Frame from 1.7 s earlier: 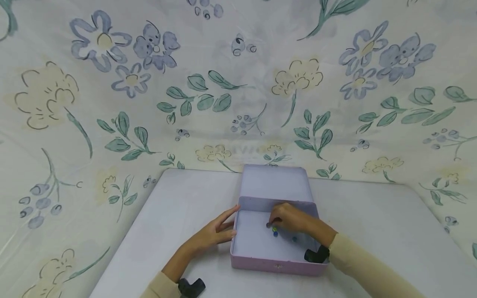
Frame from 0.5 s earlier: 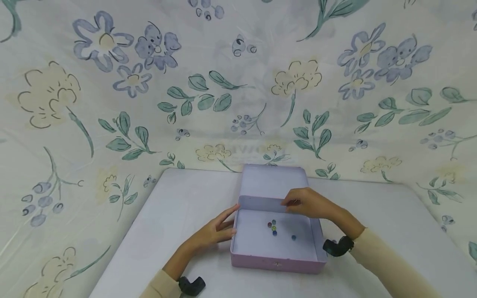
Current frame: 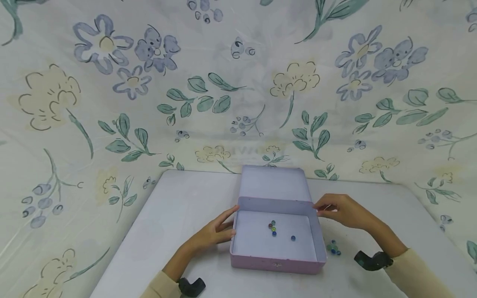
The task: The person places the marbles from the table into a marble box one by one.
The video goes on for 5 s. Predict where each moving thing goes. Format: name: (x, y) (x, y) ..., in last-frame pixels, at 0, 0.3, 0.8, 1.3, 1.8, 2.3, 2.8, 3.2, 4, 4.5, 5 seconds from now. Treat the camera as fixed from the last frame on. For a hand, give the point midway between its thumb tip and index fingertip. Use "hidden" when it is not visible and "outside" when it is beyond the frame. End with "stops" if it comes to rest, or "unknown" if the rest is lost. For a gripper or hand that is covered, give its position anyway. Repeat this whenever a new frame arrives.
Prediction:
teal glass marble: (333, 242) (333, 242) (331, 241) (330, 240) (330, 238) (328, 223) (306, 213) (285, 213) (266, 221) (266, 220) (266, 225)
right hand: (303, 211) (314, 223) (317, 241) (317, 242) (318, 238) (315, 224) (292, 215) (272, 215) (256, 221) (254, 221) (254, 226)

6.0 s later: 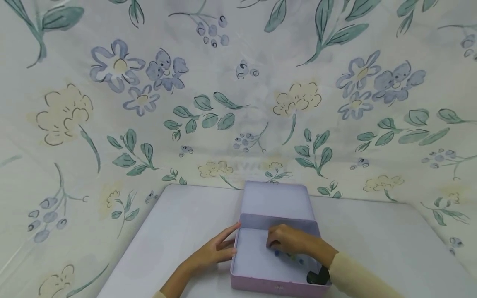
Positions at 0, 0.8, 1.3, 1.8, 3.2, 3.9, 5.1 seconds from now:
pale green marble: (340, 271) (340, 271) (340, 271) (340, 271) (339, 269) (333, 245) (273, 227)
right hand: (256, 244) (287, 227) (311, 237) (323, 258) (323, 267) (319, 244) (260, 229)

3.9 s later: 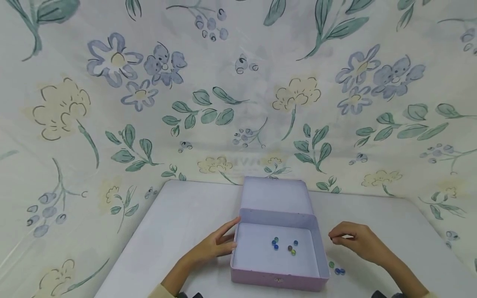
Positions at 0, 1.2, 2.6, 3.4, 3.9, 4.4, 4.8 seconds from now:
pale green marble: (332, 238) (272, 222) (263, 240) stops
right hand: (317, 237) (259, 224) (249, 240) (252, 230) (288, 223) (314, 238) (317, 258)

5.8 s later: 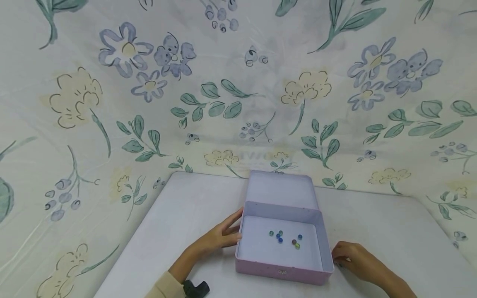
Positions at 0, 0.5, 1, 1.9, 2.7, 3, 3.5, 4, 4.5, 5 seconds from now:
green glass marble: (335, 259) (338, 247) (333, 223) (282, 214) (270, 228) (270, 229) (271, 231) stops
right hand: (319, 260) (325, 247) (319, 223) (270, 215) (257, 227) (258, 228) (258, 232) (258, 230) (269, 220) (299, 221)

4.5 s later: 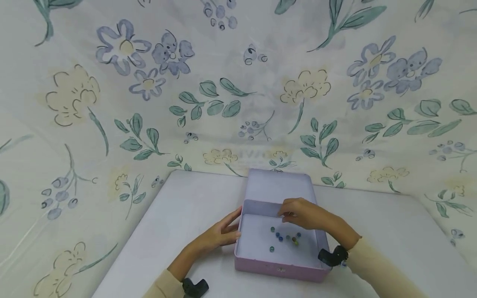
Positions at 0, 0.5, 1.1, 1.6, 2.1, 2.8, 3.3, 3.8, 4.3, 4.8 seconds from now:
blue glass marble: (345, 264) (345, 264) (345, 264) (345, 264) (344, 263) (345, 256) (326, 225) (290, 211) (270, 220) (271, 227)
right hand: (268, 219) (298, 220) (324, 241) (327, 257) (327, 263) (330, 256) (312, 225) (277, 211) (257, 221) (257, 226)

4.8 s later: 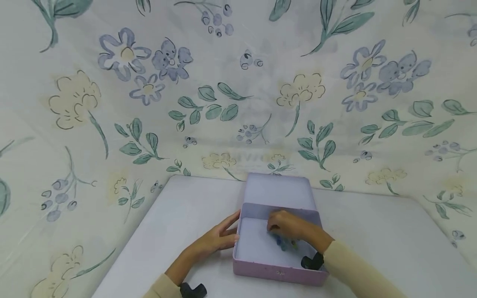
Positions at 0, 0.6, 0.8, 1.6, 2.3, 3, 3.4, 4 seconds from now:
blue glass marble: (339, 265) (339, 265) (339, 265) (339, 265) (335, 265) (337, 246) (324, 217) (285, 208)
right hand: (256, 229) (256, 225) (261, 217) (320, 236) (320, 266) (324, 247) (310, 218) (273, 210)

